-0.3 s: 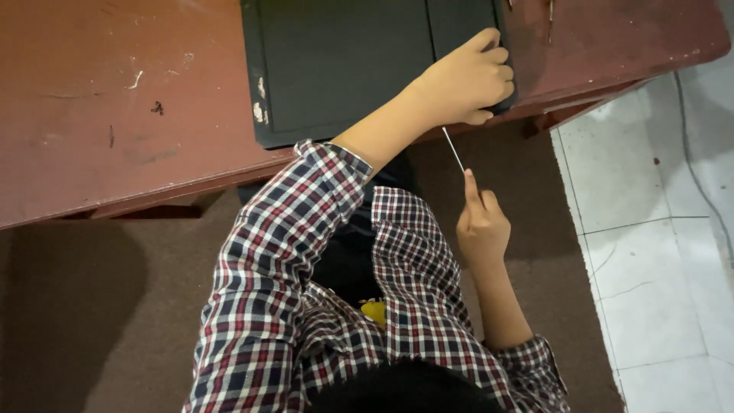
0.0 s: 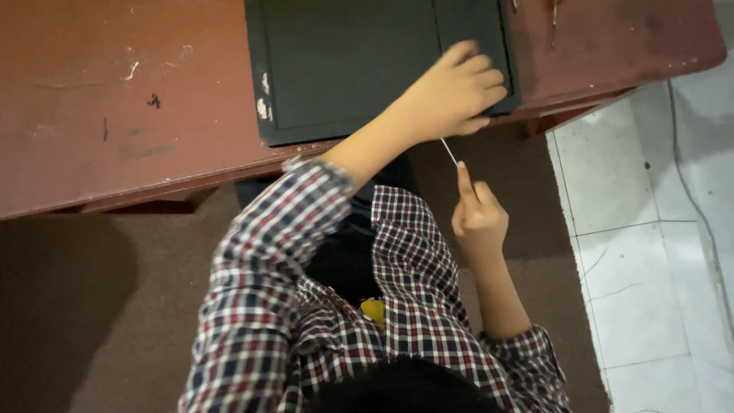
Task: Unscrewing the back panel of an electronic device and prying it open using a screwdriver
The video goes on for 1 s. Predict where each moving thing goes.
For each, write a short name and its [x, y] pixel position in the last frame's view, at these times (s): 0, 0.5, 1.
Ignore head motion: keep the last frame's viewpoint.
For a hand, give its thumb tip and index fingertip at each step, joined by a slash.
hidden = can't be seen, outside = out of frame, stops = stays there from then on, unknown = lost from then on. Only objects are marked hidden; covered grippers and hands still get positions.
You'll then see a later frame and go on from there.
black flat electronic device: [382, 60] [392, 39] [407, 42]
left hand: [486, 117]/[486, 92] [347, 122]/[337, 97] [366, 121]/[353, 101]

